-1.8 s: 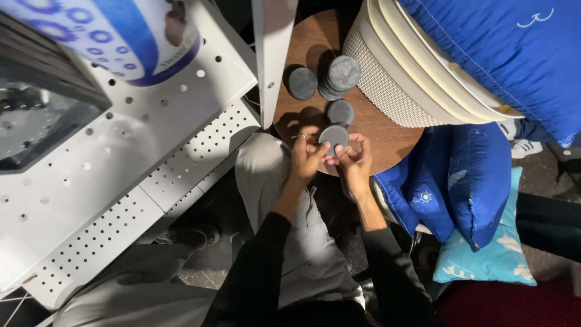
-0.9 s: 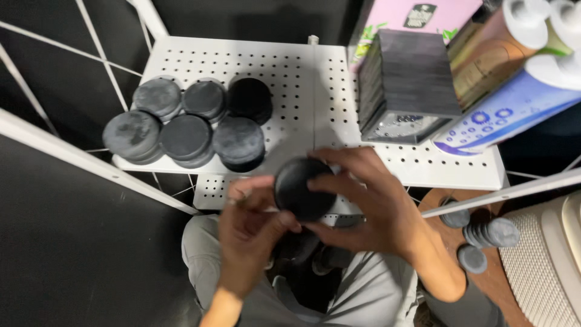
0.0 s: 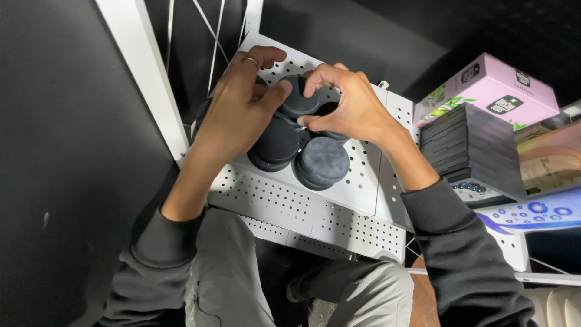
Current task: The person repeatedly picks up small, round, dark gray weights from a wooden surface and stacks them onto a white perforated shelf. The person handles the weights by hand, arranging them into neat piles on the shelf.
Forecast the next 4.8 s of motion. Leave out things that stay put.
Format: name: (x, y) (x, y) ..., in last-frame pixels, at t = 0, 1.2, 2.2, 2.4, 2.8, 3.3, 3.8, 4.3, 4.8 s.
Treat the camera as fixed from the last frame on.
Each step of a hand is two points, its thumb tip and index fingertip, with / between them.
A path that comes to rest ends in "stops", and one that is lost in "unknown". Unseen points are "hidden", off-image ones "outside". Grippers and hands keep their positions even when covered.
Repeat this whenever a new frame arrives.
round dark gray weight: (459, 325) (459, 325) (459, 325) (459, 325) (459, 325) (459, 325) (444, 315) (443, 322) (438, 280)
left hand: (282, 83)/(283, 66) (277, 86)/(278, 73) (306, 132)/(322, 128) (353, 227)/(374, 228) (405, 311)/(402, 319) outside/(432, 320) outside/(426, 303) (431, 319)/(426, 302) (417, 284)/(405, 260)
right hand: (304, 124)/(310, 99) (307, 119)/(298, 99) (340, 139)/(328, 134) (394, 219)/(383, 215) (416, 306)/(409, 304) outside (442, 326)/outside outside (432, 308)/(444, 286)

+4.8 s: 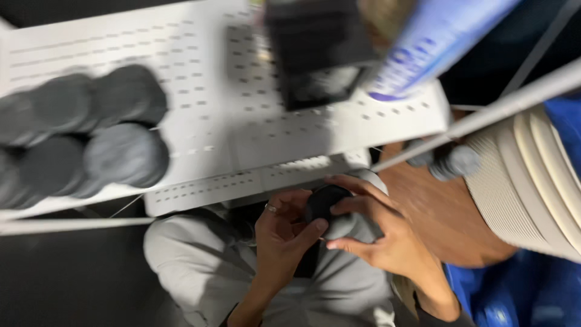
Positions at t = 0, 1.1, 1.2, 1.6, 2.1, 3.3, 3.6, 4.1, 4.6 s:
round dark gray weight: (329, 211) outside outside outside outside (36, 92) hidden hidden hidden
left hand: (323, 218)/(311, 196) outside outside outside outside (64, 107)/(52, 95) (17, 99)/(6, 60) (333, 215)/(338, 216) (420, 202)/(423, 180)
right hand: (332, 242)/(339, 214) (52, 114)/(2, 86) (51, 114)/(2, 89) (56, 119)/(9, 93) (58, 119)/(10, 96) (81, 82)/(56, 86) (34, 98)/(9, 99) (341, 226)/(337, 232) (425, 193)/(427, 186)

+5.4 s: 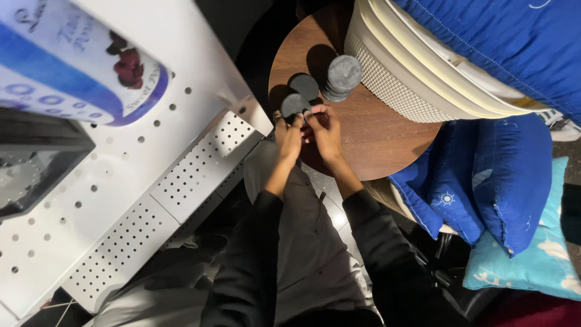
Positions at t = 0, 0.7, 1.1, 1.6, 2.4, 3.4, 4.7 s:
round dark gray weight: (295, 107) (92, 315) outside outside outside outside outside
left hand: (300, 113)/(281, 109) (135, 296)/(128, 272) outside outside outside outside (331, 234)/(317, 197)
right hand: (308, 112)/(311, 111) outside/(102, 312) outside outside outside outside (325, 188)/(314, 151)

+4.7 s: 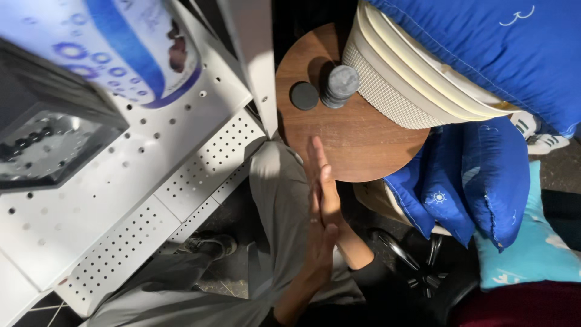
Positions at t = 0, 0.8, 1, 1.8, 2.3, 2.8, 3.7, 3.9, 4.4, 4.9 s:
round dark gray weight: (304, 94) (298, 100) (296, 101) (320, 148) (261, 186) outside outside outside outside outside
left hand: (327, 219)/(313, 188) (296, 120)/(281, 111) (296, 120)/(283, 110) (321, 159)/(306, 149) (259, 195)/(244, 177) outside outside outside outside outside
right hand: (323, 173)/(311, 144) (298, 123)/(308, 84) (296, 121)/(305, 87) (318, 163)/(328, 133) (260, 214)/(260, 163) outside outside outside outside outside

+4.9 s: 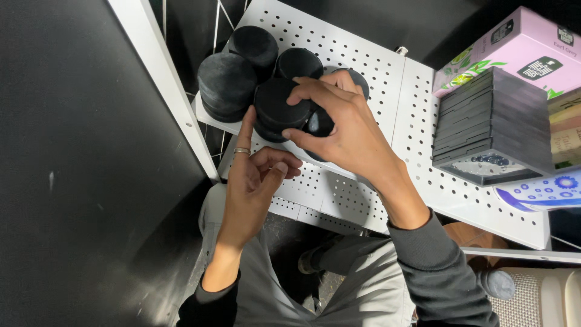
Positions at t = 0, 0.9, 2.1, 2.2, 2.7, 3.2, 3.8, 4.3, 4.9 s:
round mottled gray weight: (500, 284) (500, 284) (499, 280) (499, 280) (481, 293) (480, 300) (453, 228) (361, 138) (340, 122)
left hand: (282, 164)/(249, 112) (346, 219)/(360, 218) (478, 300)/(480, 266) (479, 298)/(481, 264) (473, 294)/(466, 276) (465, 296)/(458, 289) (437, 244)/(421, 205) (350, 189)/(325, 134) (337, 179)/(307, 124)
right hand: (286, 135)/(291, 105) (411, 203)/(402, 202) (495, 294)/(502, 293) (494, 287)/(502, 288) (469, 297)/(490, 303) (471, 313)/(509, 307) (446, 256)/(484, 237) (356, 170)/(385, 139) (337, 152)/(357, 123)

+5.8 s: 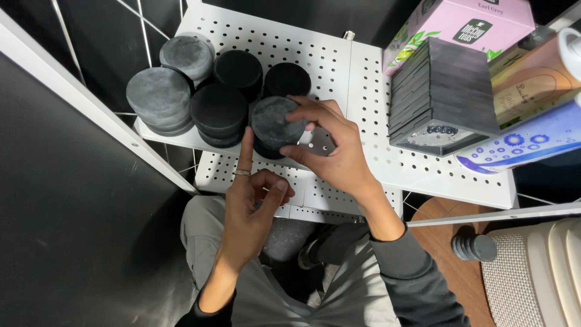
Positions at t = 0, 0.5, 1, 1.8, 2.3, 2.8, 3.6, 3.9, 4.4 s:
round dark gray weight: (484, 248) (484, 248) (484, 248) (484, 248) (483, 245) (485, 263) (443, 214) (351, 112) (209, 31)
left hand: (282, 184)/(246, 132) (283, 186)/(247, 134) (315, 214)/(321, 236) (451, 282)/(454, 271) (451, 259)/(455, 231) (473, 260)/(466, 250) (423, 216)/(419, 186) (330, 113)/(332, 80) (169, 15)/(184, 1)
right hand: (279, 151)/(288, 119) (282, 149)/(290, 120) (361, 201)/(363, 203) (456, 278)/(467, 268) (480, 260)/(494, 258) (477, 271)/(497, 268) (428, 236)/(461, 214) (341, 147)/(366, 111) (222, 70)/(219, 33)

